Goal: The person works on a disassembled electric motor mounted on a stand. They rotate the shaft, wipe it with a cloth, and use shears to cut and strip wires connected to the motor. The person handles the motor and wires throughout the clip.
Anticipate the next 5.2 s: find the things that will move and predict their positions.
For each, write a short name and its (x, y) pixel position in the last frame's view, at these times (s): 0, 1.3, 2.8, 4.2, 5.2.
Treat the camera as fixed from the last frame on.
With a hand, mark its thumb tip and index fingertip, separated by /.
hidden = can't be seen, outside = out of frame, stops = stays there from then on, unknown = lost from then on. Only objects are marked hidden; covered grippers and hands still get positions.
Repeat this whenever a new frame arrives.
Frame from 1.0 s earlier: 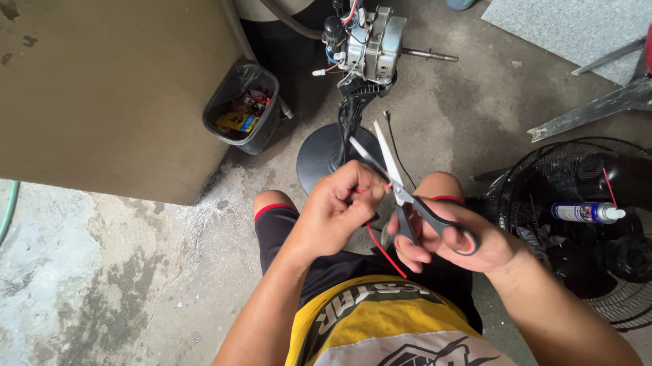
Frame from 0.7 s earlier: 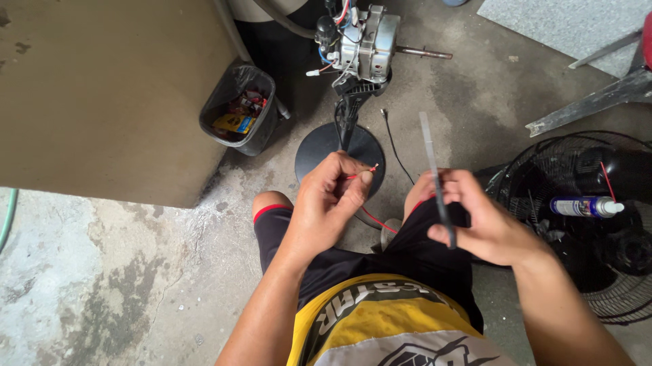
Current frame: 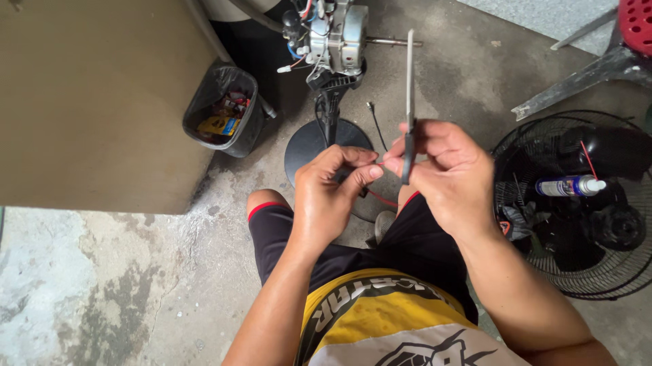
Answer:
black-handled scissors: (410, 132) (383, 175) (376, 166) (384, 181) (370, 170)
thin red wire: (371, 192) (368, 150) (339, 168) (333, 230) (354, 162)
left hand: (379, 169)/(372, 161) (362, 160)/(357, 151) (352, 181)/(347, 169) (351, 195)/(365, 191) (346, 174)/(350, 166)
right hand: (396, 163)/(407, 128) (379, 232)/(388, 185) (386, 203)/(386, 138) (412, 189)/(389, 143) (372, 216)/(382, 155)

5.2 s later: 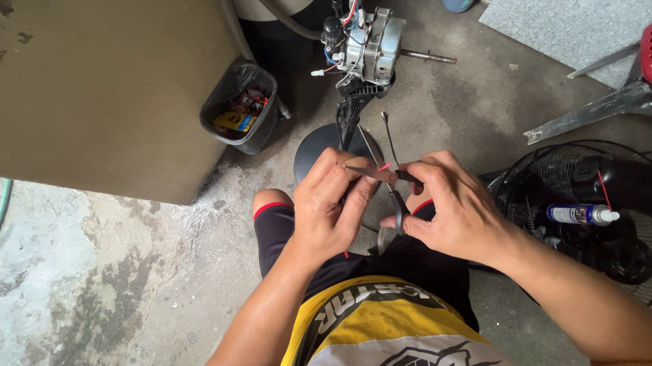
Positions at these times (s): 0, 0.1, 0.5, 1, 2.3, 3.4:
black-handled scissors: (392, 178) (393, 180) (400, 184) (403, 181) (389, 204) (416, 192)
thin red wire: (382, 168) (382, 171) (356, 183) (388, 178) (370, 185) (390, 160)
left hand: (372, 179)/(378, 172) (374, 182)/(379, 173) (376, 188)/(385, 182) (377, 187)/(386, 184) (387, 191)/(359, 192) (383, 165)/(379, 164)
right hand: (389, 224)/(406, 165) (392, 220)/(409, 163) (401, 212)/(415, 156) (415, 203)/(417, 154) (398, 248)/(391, 215) (426, 229)/(430, 190)

